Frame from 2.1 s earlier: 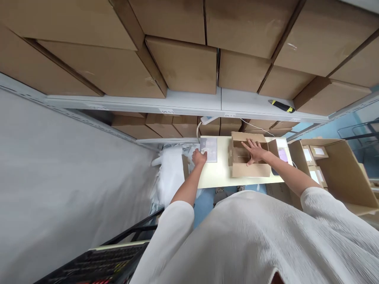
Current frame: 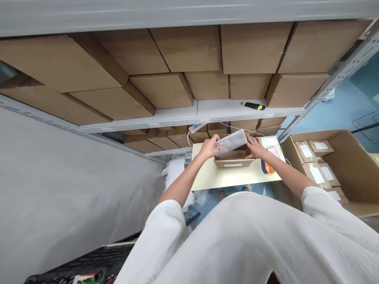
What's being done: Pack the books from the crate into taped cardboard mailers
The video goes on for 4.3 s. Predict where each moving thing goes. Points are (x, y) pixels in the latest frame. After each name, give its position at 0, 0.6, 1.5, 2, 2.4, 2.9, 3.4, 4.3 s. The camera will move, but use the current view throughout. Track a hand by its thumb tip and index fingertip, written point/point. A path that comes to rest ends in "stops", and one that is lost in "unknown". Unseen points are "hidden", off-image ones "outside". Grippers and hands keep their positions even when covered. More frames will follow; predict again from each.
plastic-wrapped book: (232, 142) (232, 152) hidden hidden hidden hidden hidden hidden
orange and blue tape dispenser: (267, 166) (267, 166) (267, 166) (267, 166) (267, 166) (266, 164) (260, 146) (234, 145)
left hand: (220, 148)/(219, 141) (219, 144)/(217, 140) (219, 155)/(220, 143) (219, 160)/(220, 151) (225, 159)/(225, 152) stops
right hand: (244, 159)/(242, 138) (250, 144)/(252, 132) (245, 143)/(246, 143) (244, 152)/(242, 147) (254, 157)/(255, 151) (263, 170)/(265, 169) (263, 150)/(262, 150) (236, 152)/(237, 144)

